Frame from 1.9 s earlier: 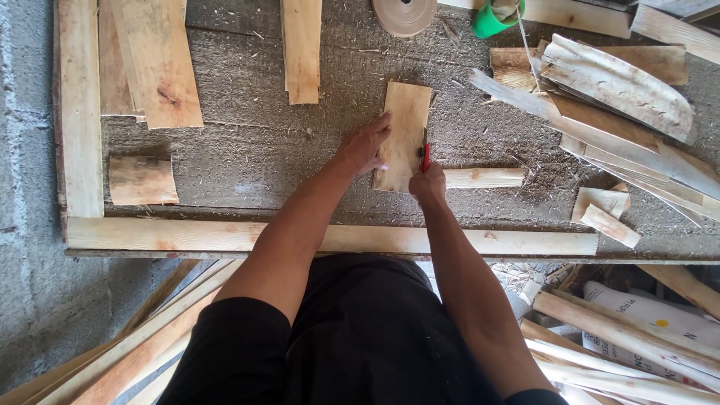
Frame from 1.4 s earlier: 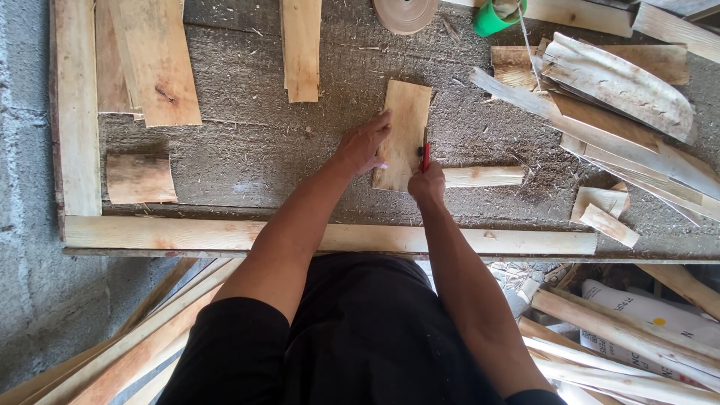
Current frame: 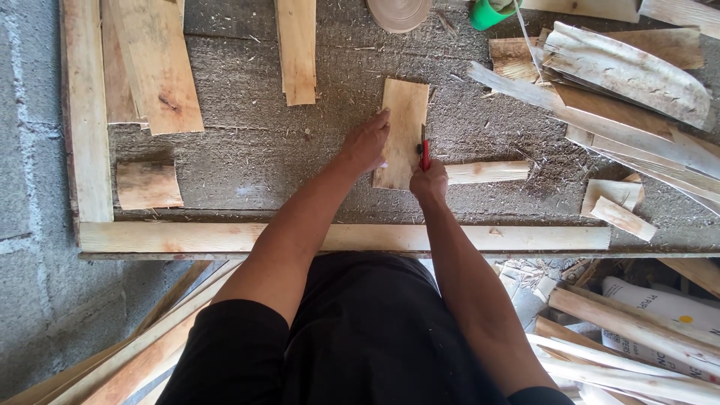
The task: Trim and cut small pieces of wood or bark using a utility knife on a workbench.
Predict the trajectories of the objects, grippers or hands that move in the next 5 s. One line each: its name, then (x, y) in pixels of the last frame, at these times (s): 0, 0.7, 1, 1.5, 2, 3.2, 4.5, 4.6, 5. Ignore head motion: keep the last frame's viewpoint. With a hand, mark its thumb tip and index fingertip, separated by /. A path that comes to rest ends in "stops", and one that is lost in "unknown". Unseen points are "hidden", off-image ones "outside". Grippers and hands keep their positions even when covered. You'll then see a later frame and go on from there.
red utility knife: (424, 152) (426, 151) (425, 151) (425, 152) (424, 152) (421, 153) (426, 103) stops
left hand: (379, 162)/(384, 123) (380, 162)/(390, 121) (383, 167)/(391, 122) (382, 168)/(391, 122) (382, 168)/(390, 122) (385, 172)/(380, 145) (393, 169)/(407, 122) stops
right hand: (415, 166)/(422, 169) (415, 166)/(421, 170) (415, 166)/(421, 170) (416, 165)/(422, 169) (416, 166)/(421, 169) (414, 168)/(420, 168) (424, 127)/(433, 98) stops

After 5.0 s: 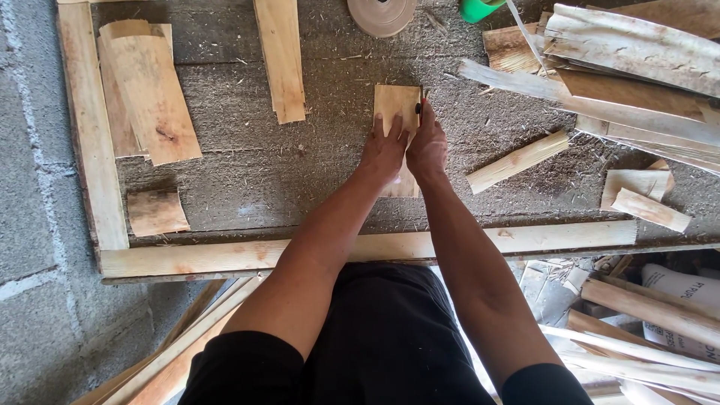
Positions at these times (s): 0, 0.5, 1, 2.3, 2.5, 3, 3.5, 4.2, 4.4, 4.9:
red utility knife: (421, 106) (420, 105) (420, 108) (419, 139) (419, 145) (416, 161) (417, 174) (417, 195) (418, 202) (417, 207)
left hand: (395, 180)/(406, 127) (394, 176)/(406, 123) (393, 181)/(405, 127) (393, 180)/(408, 125) (391, 181)/(407, 125) (398, 182)/(404, 124) (398, 186)/(405, 124) (396, 179)/(407, 122) (396, 156)/(409, 119) (402, 186)/(408, 119)
right hand: (418, 131)/(427, 101) (427, 131)/(424, 102) (426, 125)/(420, 108) (423, 158)/(421, 135) (423, 166)/(420, 143) (422, 182)/(419, 157) (421, 195)/(421, 172) (421, 219)/(422, 194) (422, 227)/(425, 200) (421, 234)/(424, 205)

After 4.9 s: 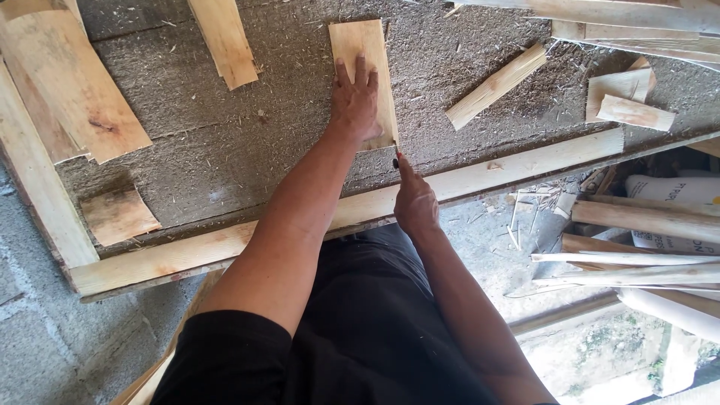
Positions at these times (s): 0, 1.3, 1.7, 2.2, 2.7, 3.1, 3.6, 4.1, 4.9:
red utility knife: (397, 159) (381, 45) (382, 40) (384, 72) (387, 94) (391, 122) (398, 169) (411, 109) (419, 98)
pale rectangular wood sheet: (364, 84) (361, 86) (362, 84) (363, 88) (362, 88) (361, 87) (360, 84) (364, 83) (385, 74)
left hand: (378, 141)/(371, 66) (375, 136)/(369, 69) (377, 139)/(369, 66) (376, 137)/(370, 69) (373, 137)/(370, 70) (374, 134)/(369, 67) (376, 136)/(368, 60) (383, 126)/(362, 70) (345, 137)/(346, 129)
right hand: (406, 186)/(404, 155) (391, 68)/(387, 35) (390, 70)/(383, 42) (393, 91)/(385, 69) (396, 114)/(387, 87) (400, 148)/(393, 116) (410, 200)/(403, 166) (392, 142)/(398, 120) (396, 119)/(398, 124)

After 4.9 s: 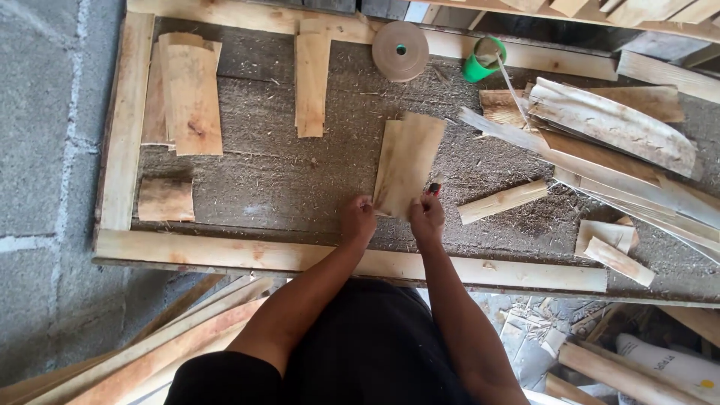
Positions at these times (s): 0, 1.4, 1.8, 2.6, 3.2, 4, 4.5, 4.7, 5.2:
red utility knife: (434, 189) (433, 214) (464, 246) (514, 285) (522, 242) (436, 185) stops
pale rectangular wood sheet: (412, 164) (414, 192) (473, 201) (560, 246) (521, 209) (401, 169) stops
wood sheet with dark smudge: (386, 163) (225, 101) stops
narrow wood strip: (503, 201) (503, 201) (503, 201) (509, 190) (452, 158) (378, 168) stops
left hand: (367, 204)/(369, 198) (218, 148)/(217, 143) (297, 146)/(290, 146) (461, 204)/(465, 197) (423, 203)/(421, 203) (374, 208)/(374, 210) stops
right hand: (412, 200)/(413, 204) (423, 225)/(423, 227) (463, 238)/(461, 239) (539, 275)/(536, 272) (512, 247)/(509, 248) (417, 200)/(422, 198) stops

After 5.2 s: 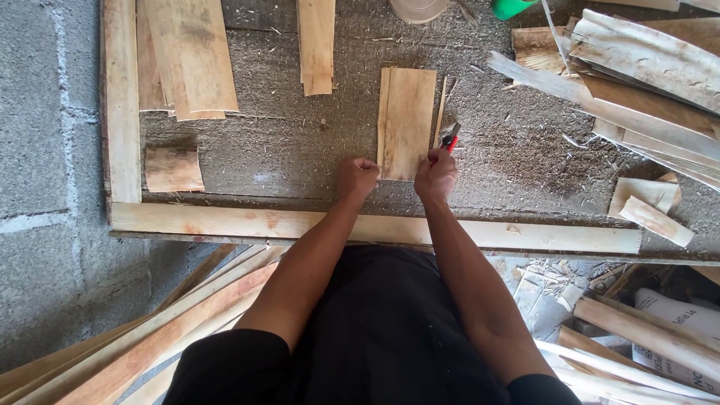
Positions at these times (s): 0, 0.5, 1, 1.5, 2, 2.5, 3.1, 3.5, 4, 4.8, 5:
red utility knife: (449, 142) (451, 140) (452, 142) (521, 168) (433, 140) (397, 141) (393, 140) (394, 141) (393, 143) (393, 147) (396, 161)
pale rectangular wood sheet: (409, 125) (411, 125) (411, 125) (475, 149) (474, 140) stops
narrow wood strip: (384, 121) (383, 123) (384, 123) (357, 139) (335, 134) stops
left hand: (377, 167)/(377, 169) (377, 168)/(378, 171) (377, 169)/(378, 172) (305, 145)/(314, 142) (369, 159)/(370, 136) (384, 161)/(385, 128) (382, 158)/(386, 126) (378, 157)/(386, 127) (376, 154)/(386, 126) (377, 156)/(385, 125) (383, 159)/(383, 126)
right hand: (423, 156)/(430, 155) (425, 157)/(431, 156) (426, 160)/(433, 158) (501, 182)/(498, 179) (432, 162)/(428, 142) (401, 163)/(406, 134) (398, 164)/(403, 134) (398, 168)/(404, 136) (396, 169)/(401, 138) (399, 175)/(398, 142) (405, 182)/(400, 155)

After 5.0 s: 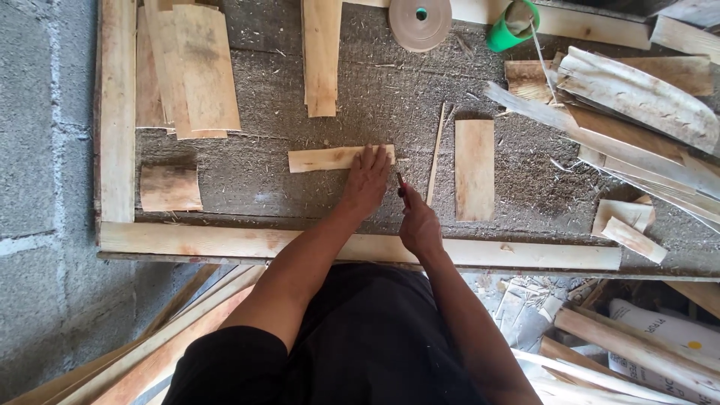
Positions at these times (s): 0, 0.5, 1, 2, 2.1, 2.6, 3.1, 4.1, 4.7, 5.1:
red utility knife: (403, 190) (447, 195) (473, 206) (447, 171) (465, 172) (621, 245) (621, 184) (592, 195) (467, 182) (487, 185)
narrow wood strip: (341, 159) (344, 162) (329, 107) (309, 63) stops
thin wood sliver: (435, 154) (435, 154) (435, 154) (433, 156) (459, 146) (641, 218) (619, 224) stops
long brown wood sheet: (627, 134) (627, 134) (627, 134) (627, 134) (627, 134) (627, 134) (627, 134) (629, 160) (454, 148) (388, 143)
left hand: (387, 186)/(387, 155) (336, 169)/(342, 149) (322, 119)/(317, 113) outside/(580, 404) outside/(582, 395) (587, 383)/(597, 367) (572, 364)/(584, 346) (385, 215)/(385, 210) (396, 204)/(399, 189) (339, 188)/(340, 171)
right hand: (411, 211)/(406, 185) (444, 210)/(457, 189) (466, 220)/(482, 202) (430, 195)/(431, 176) (443, 193)/(446, 177) (592, 222)/(609, 225) (584, 176)/(590, 173) (565, 185)/(594, 183) (444, 202)/(457, 179) (438, 209)/(480, 183)

